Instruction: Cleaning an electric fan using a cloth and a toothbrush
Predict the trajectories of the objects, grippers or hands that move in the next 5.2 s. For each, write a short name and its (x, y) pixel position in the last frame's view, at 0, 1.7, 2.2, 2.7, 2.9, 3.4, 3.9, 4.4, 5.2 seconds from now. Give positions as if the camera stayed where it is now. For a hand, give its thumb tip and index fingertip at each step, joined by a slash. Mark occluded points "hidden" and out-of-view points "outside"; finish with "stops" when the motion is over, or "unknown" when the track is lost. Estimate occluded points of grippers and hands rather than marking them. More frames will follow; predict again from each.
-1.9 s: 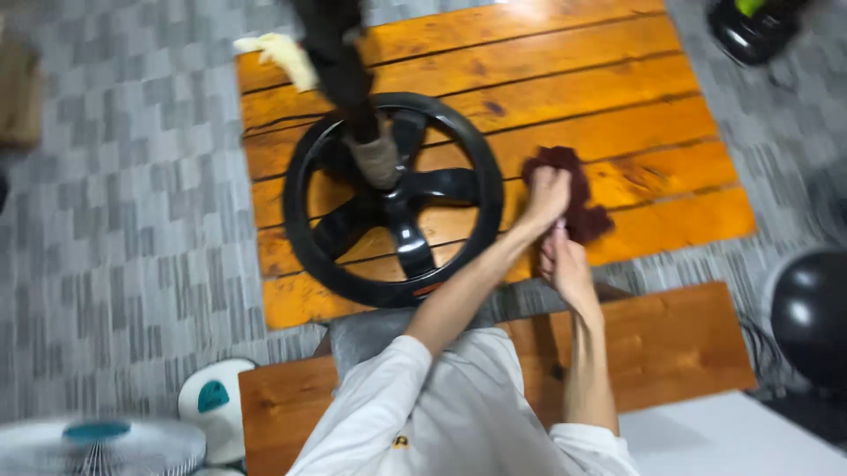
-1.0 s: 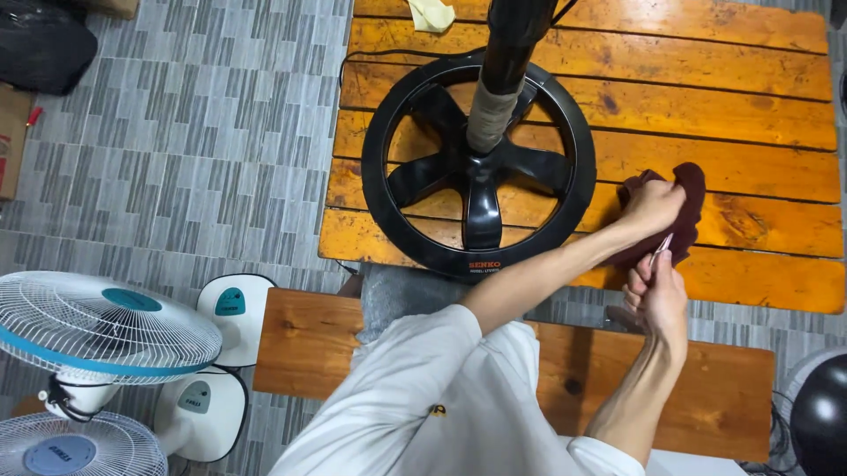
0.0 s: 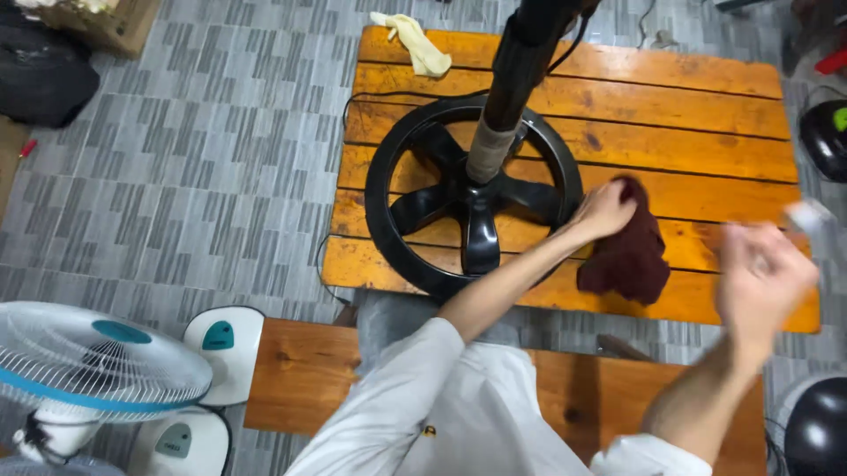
black pedestal fan with orange blades: (521, 59) outside (560, 118) (580, 208) (569, 190) (582, 144) (574, 118) (608, 78) (624, 91)
maroon cloth: (627, 254) (686, 248) (686, 248) (686, 248) (686, 248) (686, 248) (686, 248) (702, 262) (652, 261)
white and pink toothbrush: (786, 241) hidden hidden (839, 333) (825, 318) (810, 293) (774, 285) (632, 261) (674, 312)
left hand: (634, 198)/(629, 200) (421, 132)/(411, 123) (348, 146)/(316, 125) (376, 173)/(371, 162) (387, 174)/(367, 151) (394, 145)/(377, 123) (385, 127)/(391, 103) (403, 58)/(407, 17) (404, 50)/(395, 41)

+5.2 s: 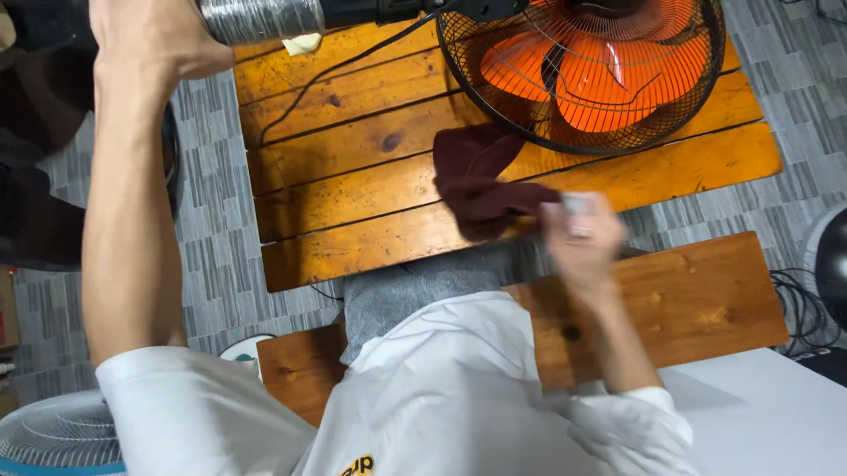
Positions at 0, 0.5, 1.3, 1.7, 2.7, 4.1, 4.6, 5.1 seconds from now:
black pedestal fan with orange blades: (430, 7) (414, 60) (415, 77) (409, 78) (406, 108) (425, 144) (426, 123) (428, 120)
maroon cloth: (482, 182) (745, 220) (684, 184) (692, 169) (689, 109) (730, 160) (705, 147) (661, 123)
white and pink toothbrush: (577, 216) (647, 154) (735, 77) (732, 75) hidden (810, 137) (814, 122) (820, 95)
left hand: (203, 52)/(185, 47) (242, 137)/(236, 97) (254, 164)/(250, 142) (265, 158)/(254, 125) (271, 164)/(254, 150) (278, 199)/(273, 175) (299, 184)/(283, 140) (300, 186)/(280, 140)
right hand: (554, 203)/(562, 207) outside/(814, 171) (712, 88)/(714, 113) (712, 95)/(713, 115) (732, 64)/(712, 64) (771, 149)/(763, 144) unknown

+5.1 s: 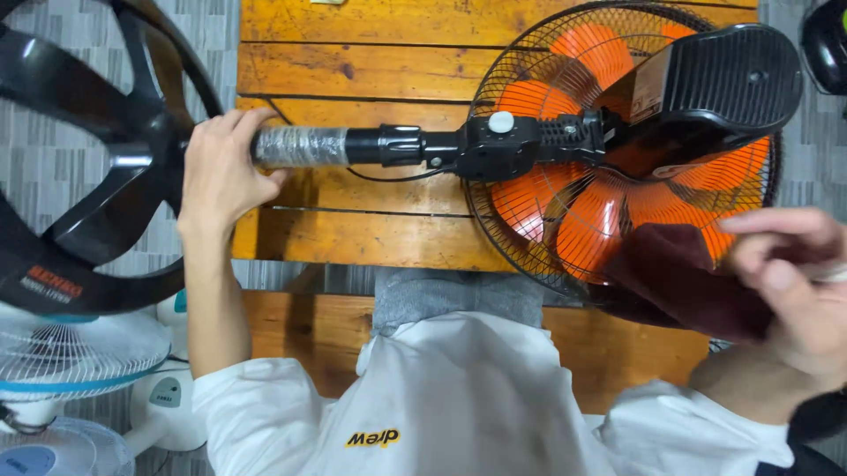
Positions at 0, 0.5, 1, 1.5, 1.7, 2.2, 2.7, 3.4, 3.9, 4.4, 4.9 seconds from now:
maroon cloth: (682, 280) (570, 279) (495, 269) (366, 278) (280, 312) (285, 311) (272, 278) (288, 219) (241, 193) (356, 211) (357, 208)
white and pink toothbrush: (834, 275) (739, 214) (641, 173) (381, 141) (270, 207) (289, 310) (299, 297) (375, 270) (446, 246) (634, 219) (571, 176)
left hand: (283, 172)/(272, 116) (271, 179)/(271, 138) (310, 192)/(281, 138) (336, 295)/(336, 289) (279, 317)/(277, 301) (275, 292)/(271, 282) (275, 265)/(278, 260) (275, 225)/(247, 203) (280, 221)/(266, 202) (333, 230)/(307, 207) (474, 209)/(454, 169)
right hand: (778, 270)/(741, 221) (668, 220)/(633, 186) (563, 198)/(545, 205) (309, 198)/(301, 233) (261, 224)/(269, 225) (311, 322)/(321, 337) (303, 287)/(329, 308) (301, 259)/(316, 289) (446, 269)/(441, 285) (629, 264)/(637, 243) (589, 237)/(595, 210)

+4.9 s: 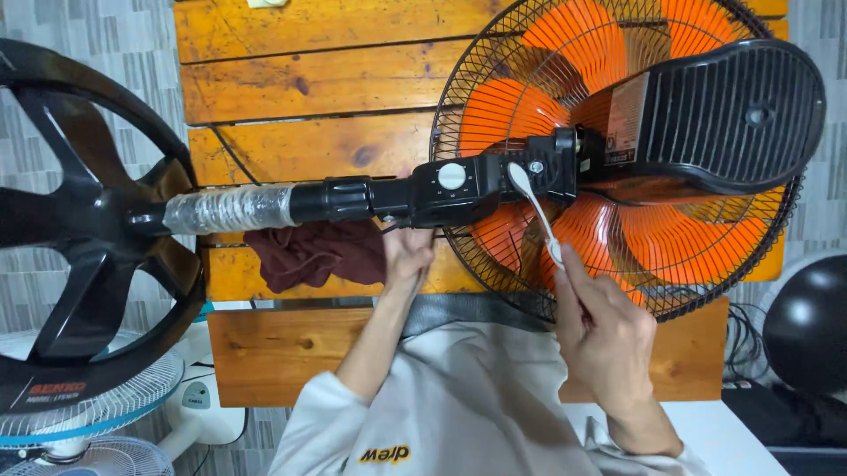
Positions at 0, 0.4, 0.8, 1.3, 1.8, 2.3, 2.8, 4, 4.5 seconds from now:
white and pink toothbrush: (539, 212) (524, 203) (522, 239) (527, 218) (537, 226) (525, 208) (527, 212) (548, 203) (536, 191)
left hand: (435, 251)/(415, 199) (465, 214)/(429, 163) (468, 212)/(434, 171) (466, 214)/(430, 166) (464, 214)/(434, 164) (468, 228)/(465, 191) (462, 212)/(432, 156) (463, 220)/(439, 162) (456, 222)/(435, 162)
right hand: (560, 282)/(566, 252) (538, 277)/(544, 250) (535, 295)/(546, 268) (540, 287)/(546, 262) (549, 282)/(553, 252) (552, 272)/(548, 232) (545, 280)/(548, 244) (565, 270)/(568, 238) (554, 273)/(560, 238)

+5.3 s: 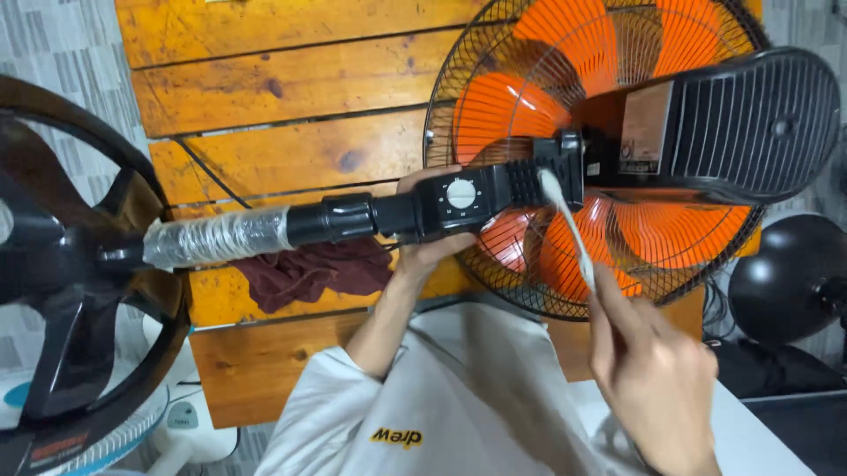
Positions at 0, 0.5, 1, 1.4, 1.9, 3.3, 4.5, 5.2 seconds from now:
white and pink toothbrush: (572, 227) (578, 224) (579, 230) (570, 236) (560, 222) (561, 212) (579, 201) (571, 195)
left hand: (470, 234)/(441, 173) (441, 202)/(465, 181) (476, 230)/(452, 172) (472, 234)/(438, 175) (468, 233)/(430, 171) (478, 233)/(428, 168) (481, 232)/(430, 164) (471, 233)/(435, 173)
right hand: (590, 289)/(592, 257) (600, 285)/(599, 249) (591, 295)/(598, 264) (576, 294)/(587, 269) (574, 297)/(583, 270) (573, 280)/(572, 256) (595, 280)/(596, 252) (592, 286)/(598, 240)

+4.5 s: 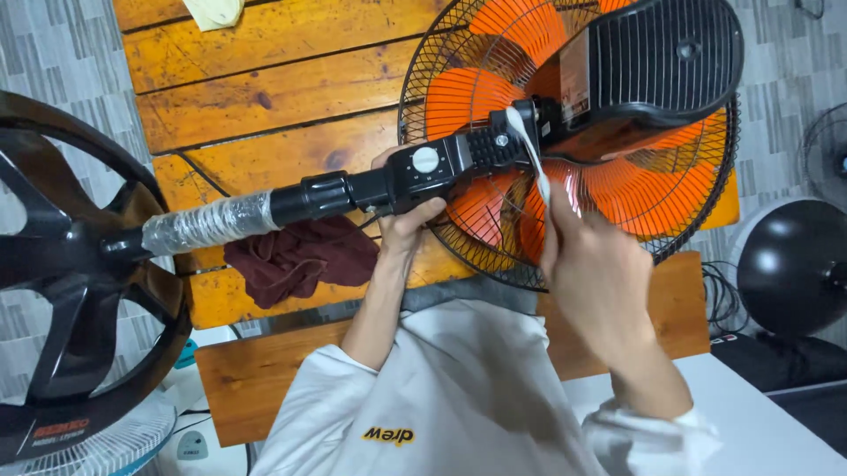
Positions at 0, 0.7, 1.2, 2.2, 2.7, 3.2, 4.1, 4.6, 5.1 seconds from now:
white and pink toothbrush: (533, 156) (527, 153) (505, 153) (543, 165) (516, 180) (554, 172) (534, 172) (523, 204) (527, 199)
left hand: (453, 201)/(402, 144) (442, 200)/(406, 150) (446, 199)/(430, 158) (451, 207)/(420, 159) (447, 201)/(413, 151) (444, 206)/(405, 153) (440, 203)/(403, 151) (446, 199)/(411, 164) (439, 200)/(419, 169)
right hand: (556, 227)/(557, 204) (557, 235)/(556, 191) (567, 230)/(551, 179) (569, 230)/(567, 193) (557, 249)/(551, 204) (577, 235)/(577, 204) (537, 252)/(551, 218) (561, 250)/(557, 230) (590, 177)/(591, 175)

